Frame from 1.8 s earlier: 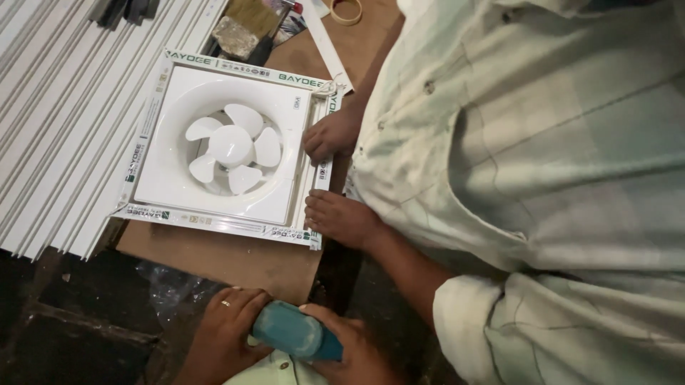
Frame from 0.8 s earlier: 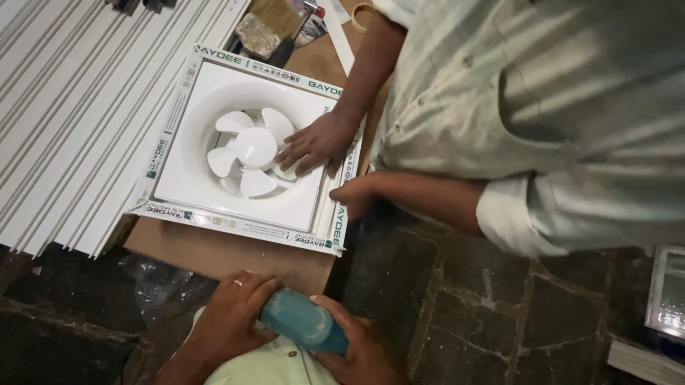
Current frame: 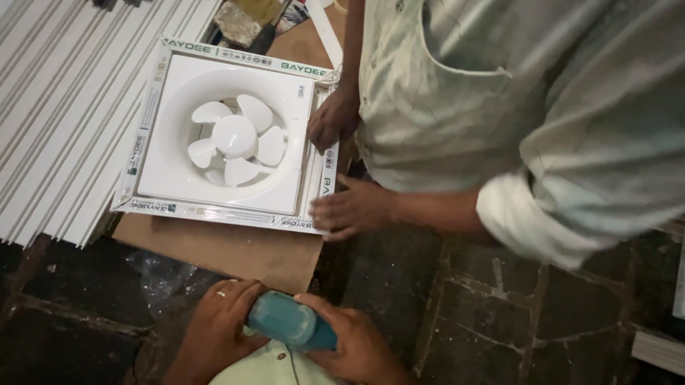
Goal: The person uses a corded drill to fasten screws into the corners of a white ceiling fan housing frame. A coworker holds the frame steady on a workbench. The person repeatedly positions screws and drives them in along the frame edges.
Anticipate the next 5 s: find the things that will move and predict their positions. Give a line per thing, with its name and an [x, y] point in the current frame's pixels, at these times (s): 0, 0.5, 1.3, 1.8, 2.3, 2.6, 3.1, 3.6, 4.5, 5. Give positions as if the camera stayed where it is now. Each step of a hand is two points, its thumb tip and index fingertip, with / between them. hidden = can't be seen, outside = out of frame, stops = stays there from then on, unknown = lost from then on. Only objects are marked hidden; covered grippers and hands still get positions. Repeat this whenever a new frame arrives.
teal corded drill: [288, 321] [307, 323] [347, 331] [341, 329] [359, 328] [350, 317] [367, 307] [371, 295] [373, 297] [368, 300]
left hand: [264, 335]/[262, 285] [281, 338]/[281, 285] [209, 268]/[213, 251] [295, 223]/[297, 206] [270, 219]/[274, 207] [246, 223]/[250, 216] [260, 202]/[257, 186] [244, 157]/[253, 143] [284, 203]/[285, 195] [270, 218]/[267, 210]
right hand: [300, 355]/[296, 296] [304, 285]/[288, 263] [328, 241]/[318, 231] [322, 230]/[308, 221] [319, 226]/[301, 227] [316, 229]/[298, 220] [324, 218]/[313, 198] [331, 173]/[322, 151] [337, 165]/[321, 143] [339, 172]/[323, 151]

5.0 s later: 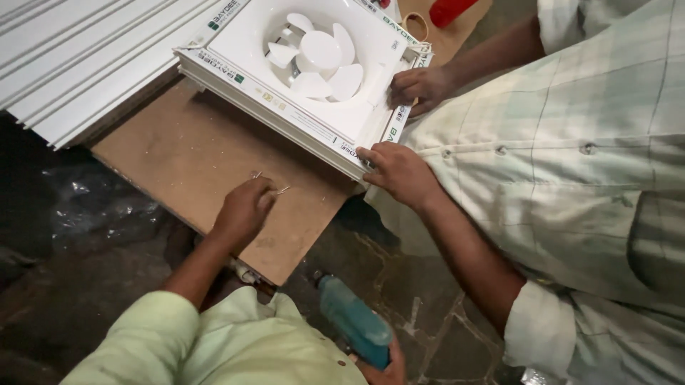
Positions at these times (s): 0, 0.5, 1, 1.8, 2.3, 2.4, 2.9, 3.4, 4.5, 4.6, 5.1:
teal corded drill: [352, 318] [356, 308] [355, 314] [381, 337] [338, 284] [332, 281] [335, 200] [357, 186] [367, 140] [363, 120] [341, 97]
small metal screw: [274, 192] [279, 220] [291, 205] [343, 189] [353, 173] [355, 168] hidden hidden hidden hidden hidden
left hand: [271, 196]/[270, 187] [282, 223]/[286, 220] [292, 199]/[291, 207] [338, 200]/[347, 210] [350, 169]/[360, 197] [352, 166]/[361, 193] [348, 167]/[360, 194] [360, 159]/[376, 191] [339, 171]/[362, 196] [331, 173]/[353, 198] [323, 161]/[327, 115]
right hand: [365, 179]/[359, 152] [346, 203]/[339, 176] [342, 218]/[336, 192] [346, 220]/[337, 194] [350, 241]/[342, 231] [351, 242]/[345, 235] [323, 248]/[339, 202] [361, 238]/[361, 188] [367, 168]/[366, 133] [369, 155]/[365, 114] [343, 121]/[356, 87]

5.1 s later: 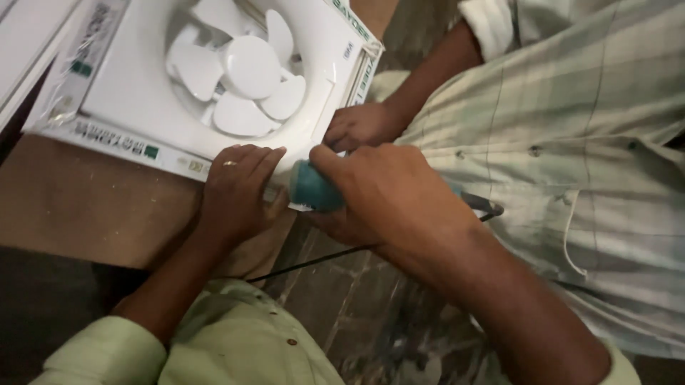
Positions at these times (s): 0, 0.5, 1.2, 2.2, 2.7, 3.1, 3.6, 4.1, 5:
teal corded drill: [318, 185] [319, 204] [318, 198] [320, 196] [320, 196] [321, 199] [323, 201] [331, 202] [338, 208]
left hand: [286, 195]/[283, 148] [288, 190]/[266, 157] [284, 182]/[262, 155] [282, 178]/[261, 153] stops
right hand: [326, 215]/[331, 170] [352, 207]/[326, 180] [360, 204]/[323, 174] [362, 206]/[322, 173] [361, 203]/[321, 172] [361, 203]/[321, 176] [361, 202]/[323, 181] [362, 203]/[328, 182] [365, 203]/[336, 191]

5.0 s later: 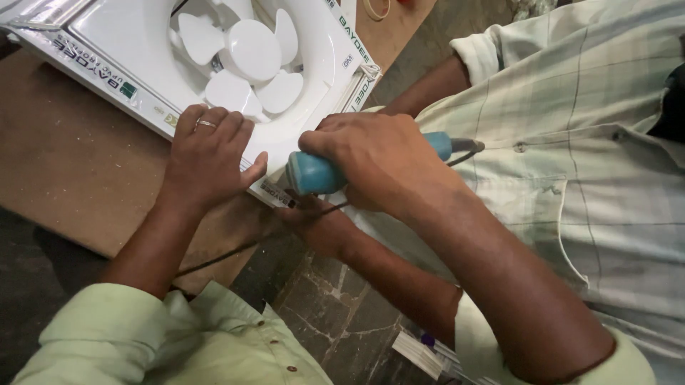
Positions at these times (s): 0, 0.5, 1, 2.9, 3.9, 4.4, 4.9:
teal corded drill: [317, 172] [311, 170] [301, 180] [346, 345] [253, 302] [243, 291] [183, 256]
left hand: [262, 152]/[243, 124] [260, 153]/[240, 126] [258, 155]/[239, 126] [253, 144]/[247, 116] [168, 293]/[167, 275] [163, 269]/[162, 254] [121, 252]/[137, 220]
right hand: [348, 172]/[316, 149] [338, 166]/[314, 150] [319, 158]/[301, 155] [295, 260]/[270, 239] [273, 329]/[279, 293] [254, 306]/[275, 270] [197, 289]/[218, 254]

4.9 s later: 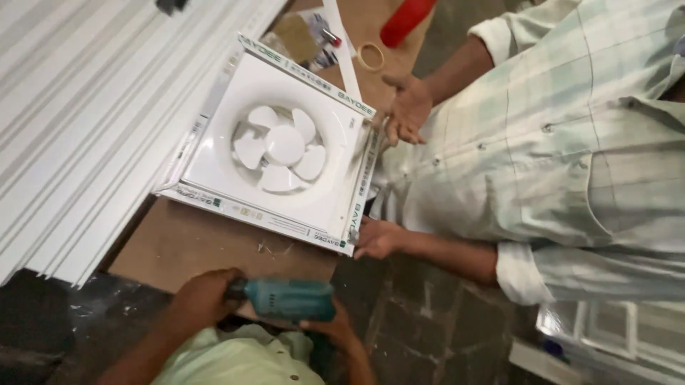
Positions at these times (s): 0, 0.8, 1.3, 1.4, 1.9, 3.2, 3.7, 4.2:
teal corded drill: [285, 298] [257, 295] [268, 300] [266, 299] [264, 301] [352, 335] [369, 342] [432, 338]
small metal screw: hidden hidden hidden hidden hidden [254, 258] [270, 256] [344, 231]
left hand: [242, 304]/[247, 278] [209, 305]/[220, 276] [252, 259]/[262, 242] [254, 253]/[259, 240] [265, 235]/[272, 226] [249, 252]/[256, 248] [271, 254]/[274, 260] [338, 224]/[346, 231]
right hand: [302, 324]/[311, 292] [284, 313]/[302, 299] [277, 322]/[305, 299] [278, 324]/[306, 301] [270, 320]/[299, 296] outside/[387, 358] outside/[398, 367] outside/[488, 343]

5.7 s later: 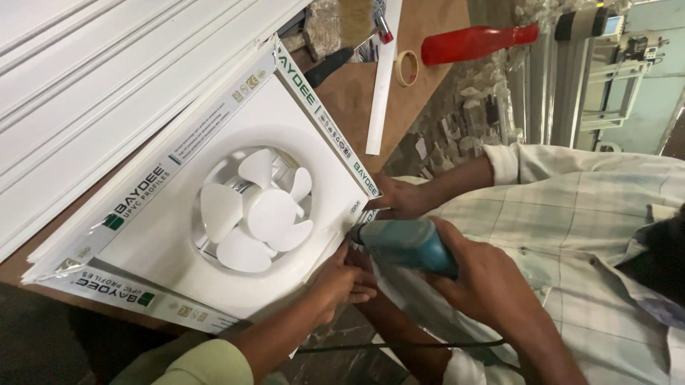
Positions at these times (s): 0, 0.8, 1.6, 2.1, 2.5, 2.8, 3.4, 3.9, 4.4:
teal corded drill: [401, 243] [385, 217] [377, 192] [375, 194] [374, 200] [398, 192] [443, 305] [393, 352] [369, 309]
small metal screw: [347, 237] [333, 219] hidden hidden hidden hidden hidden hidden [308, 251]
left hand: [361, 274]/[347, 241] [330, 252]/[338, 227] [317, 218]/[318, 189] [318, 220]/[317, 188] [320, 218]/[320, 195] [320, 216]/[331, 194] [326, 185]/[323, 170] [319, 179]/[316, 169] [305, 249]/[307, 242]
right hand: [425, 279]/[429, 214] [412, 248]/[409, 185] [412, 206]/[403, 170] [416, 209]/[399, 172] [329, 229]/[323, 205] [324, 243]/[323, 229] [391, 209]/[394, 208] [523, 212]/[513, 222] [326, 217]/[331, 215]

